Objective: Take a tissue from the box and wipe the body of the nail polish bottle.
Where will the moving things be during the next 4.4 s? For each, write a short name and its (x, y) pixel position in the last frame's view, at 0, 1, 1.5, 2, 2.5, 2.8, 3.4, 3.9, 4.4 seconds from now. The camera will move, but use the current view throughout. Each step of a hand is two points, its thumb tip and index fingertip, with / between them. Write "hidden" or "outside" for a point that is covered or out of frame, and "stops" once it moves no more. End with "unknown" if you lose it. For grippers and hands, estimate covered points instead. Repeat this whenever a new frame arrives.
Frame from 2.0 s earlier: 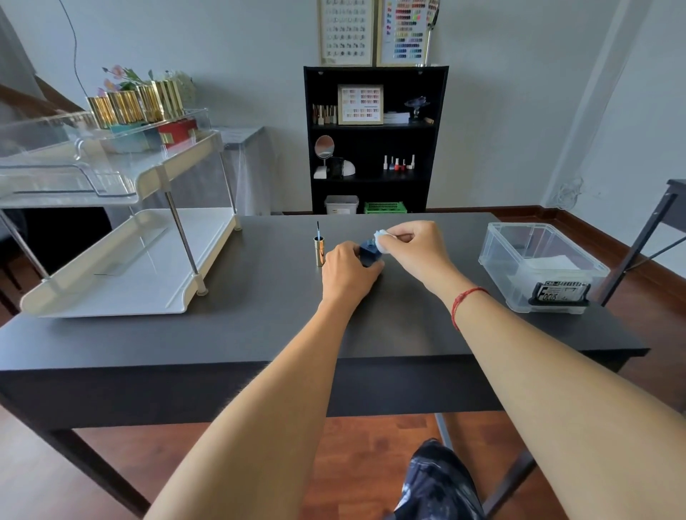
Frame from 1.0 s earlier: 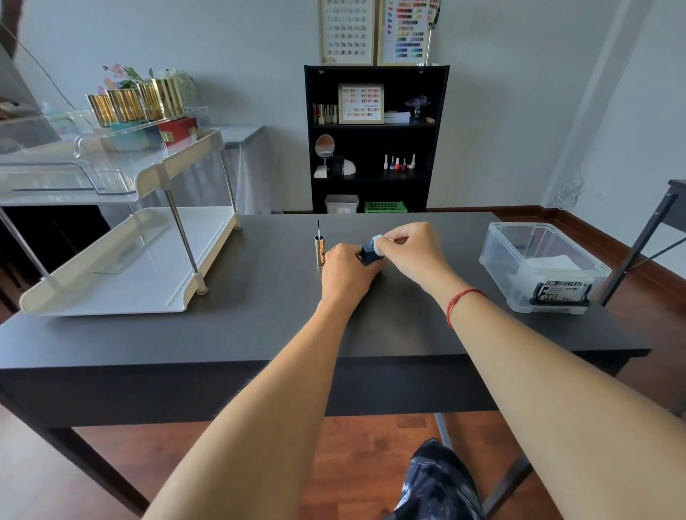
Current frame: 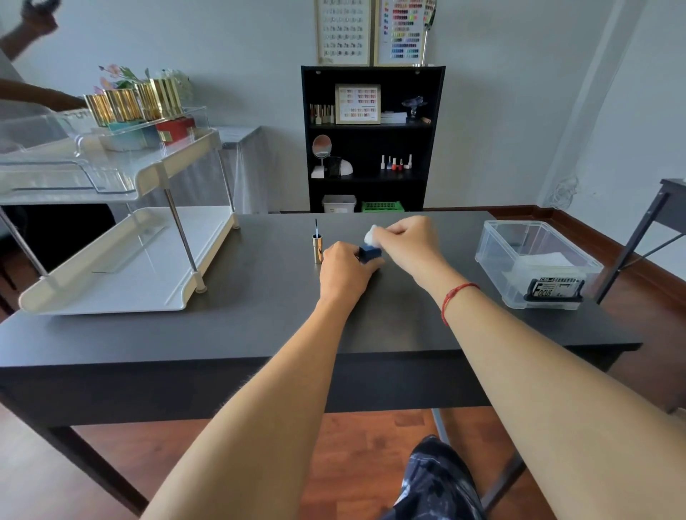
white tissue: (372, 236) (376, 240) (372, 233) (374, 233) (387, 221) (370, 231) (389, 224) (378, 232) (367, 229)
right hand: (371, 234)/(377, 249) (375, 243)/(380, 250) (370, 233)/(376, 238) (372, 235)/(378, 240) (386, 221)/(388, 241) (373, 231)/(387, 245) (390, 223)/(393, 243) (381, 225)/(386, 247) (373, 222)/(371, 241)

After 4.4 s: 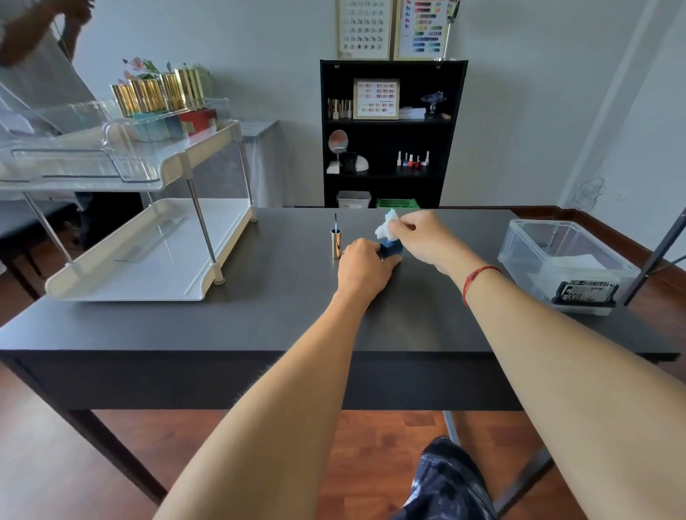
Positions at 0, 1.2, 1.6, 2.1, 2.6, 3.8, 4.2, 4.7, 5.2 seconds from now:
white tissue: (387, 225) (395, 232) (398, 227) (386, 228) (398, 211) (385, 231) (388, 232) (386, 232) (388, 225)
right hand: (393, 218)/(390, 237) (391, 234)/(394, 240) (401, 223)/(403, 241) (382, 229)/(393, 239) (398, 207)/(401, 223) (380, 232)/(388, 243) (388, 233)/(397, 245) (383, 237)/(396, 250) (392, 223)/(400, 247)

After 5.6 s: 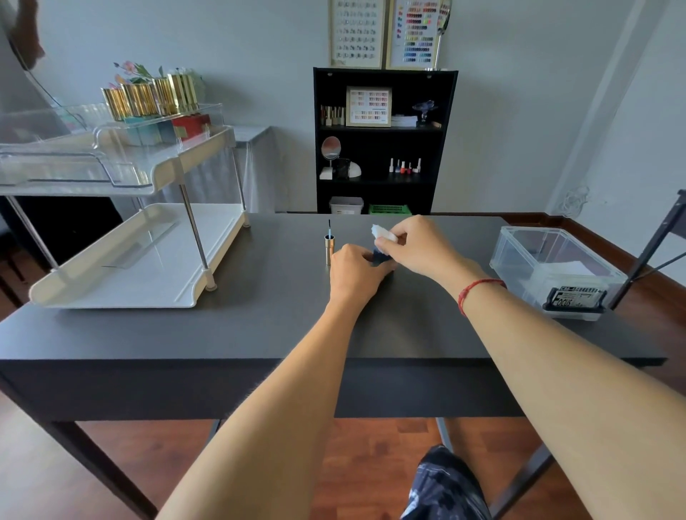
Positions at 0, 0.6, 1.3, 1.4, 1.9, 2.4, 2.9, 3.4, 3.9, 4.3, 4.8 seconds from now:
white tissue: (383, 234) (386, 229) (389, 235) (389, 236) (392, 235) (390, 241) (389, 238) (395, 235) (421, 241) (428, 244) (406, 235)
blue nail polish bottle: (381, 257) (382, 256) (381, 256) (380, 256) (381, 256) (383, 256) (384, 257) (382, 257) (384, 257) (392, 268) (392, 271)
left hand: (393, 258)/(381, 266) (390, 259)/(378, 265) (391, 260)/(379, 268) (388, 259)/(379, 270) (390, 259)/(378, 267) (390, 259)/(378, 269) (392, 261)/(377, 270) (391, 260)/(378, 267) (393, 262)/(376, 269) (400, 275)/(377, 282) (387, 226)/(389, 246)
right hand: (378, 238)/(390, 255) (386, 233)/(407, 249) (386, 239)/(399, 260) (384, 240)/(399, 262) (388, 236)/(399, 261) (388, 238)/(390, 251) (389, 237)/(400, 253) (392, 229)/(395, 259) (419, 242)/(421, 254) (418, 241)/(419, 250) (399, 233)/(395, 235)

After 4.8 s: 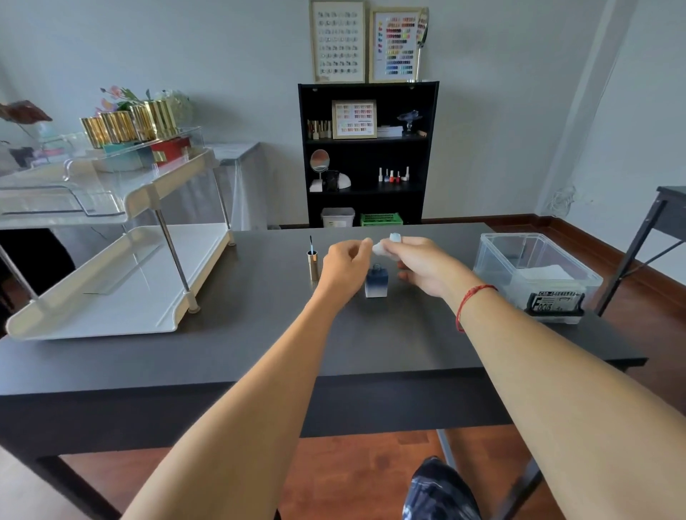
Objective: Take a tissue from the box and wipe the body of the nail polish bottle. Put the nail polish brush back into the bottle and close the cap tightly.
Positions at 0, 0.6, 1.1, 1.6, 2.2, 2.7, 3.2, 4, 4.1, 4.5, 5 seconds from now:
white tissue: (386, 247) (381, 252) (371, 269) stops
gold nail polish cap with brush: (313, 265) (313, 265) (313, 265) (313, 265) (318, 245) (397, 249) (391, 248) (387, 231) (386, 232) (380, 240) (377, 250)
left hand: (367, 239)/(371, 258) (364, 253)/(369, 255) (359, 236)/(355, 243) (270, 251)/(274, 263) (281, 277)/(277, 284) (362, 284)/(357, 268) (374, 285)/(369, 277) stops
right hand: (380, 245)/(376, 247) (385, 258)/(387, 255) (395, 248)/(402, 256) (327, 261)/(335, 252) (310, 243)/(323, 247) (386, 249)/(402, 255) (392, 239)/(384, 244) (388, 233)/(375, 240) (386, 237)/(374, 243) (382, 246)/(368, 250) (374, 266)/(370, 248)

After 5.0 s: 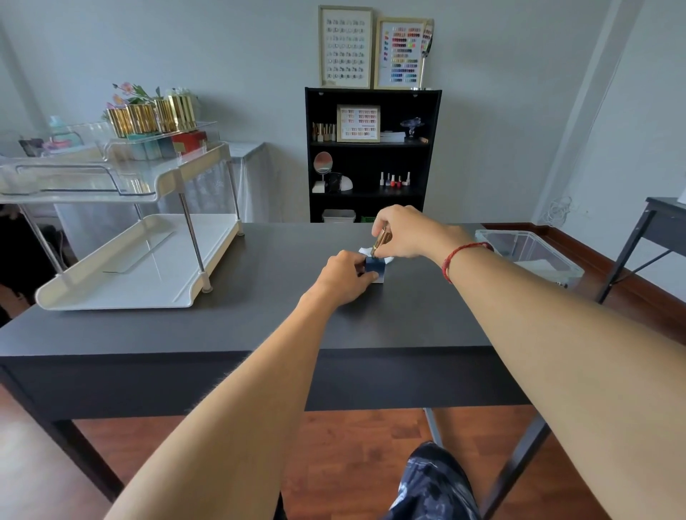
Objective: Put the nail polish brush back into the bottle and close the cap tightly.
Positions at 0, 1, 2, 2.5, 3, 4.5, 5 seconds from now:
left hand: (373, 271)/(367, 270) (372, 271)/(368, 271) (372, 271)/(366, 274) (371, 272)/(369, 274) (360, 256)/(352, 240) (381, 250)/(373, 252) (381, 246)/(362, 264)
right hand: (376, 254)/(373, 238) (376, 247)/(372, 233) (370, 244)/(370, 228) (371, 252)/(369, 249) (379, 272)/(368, 255) (374, 267)/(368, 257) (374, 266)/(366, 258)

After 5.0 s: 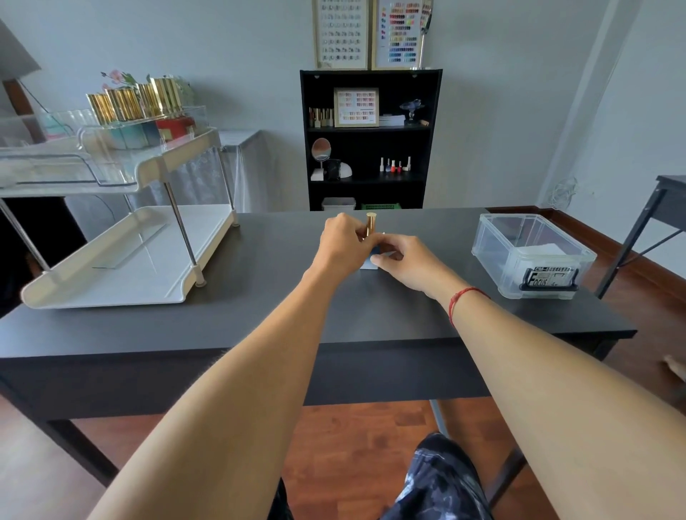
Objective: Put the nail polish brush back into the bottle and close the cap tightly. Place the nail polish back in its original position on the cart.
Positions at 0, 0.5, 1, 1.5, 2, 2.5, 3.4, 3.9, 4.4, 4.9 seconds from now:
blue nail polish bottle: (371, 257) (374, 258) (374, 258) (370, 256) (365, 254) (253, 91) (127, 126) (139, 136) stops
gold nail polish cap with brush: (371, 227) (371, 227) (371, 228) (371, 228) (365, 227) (260, 45) (120, 91) (131, 99) stops
left hand: (380, 233)/(361, 253) (381, 233)/(372, 247) (375, 231)/(362, 248) (355, 222)/(359, 240) (327, 257)/(312, 262) (122, 38)/(125, 63) (11, 107)/(15, 102) (18, 117)/(35, 119) (26, 106)/(42, 110) (52, 122)/(63, 121)
right hand: (374, 254)/(365, 246) (374, 255)/(368, 245) (374, 255)/(367, 245) (373, 257)/(373, 240) (361, 252)/(363, 242) (245, 84)/(253, 78) (128, 131)/(135, 109) (133, 139)/(144, 103) (118, 94)/(127, 85) (118, 95)/(128, 87)

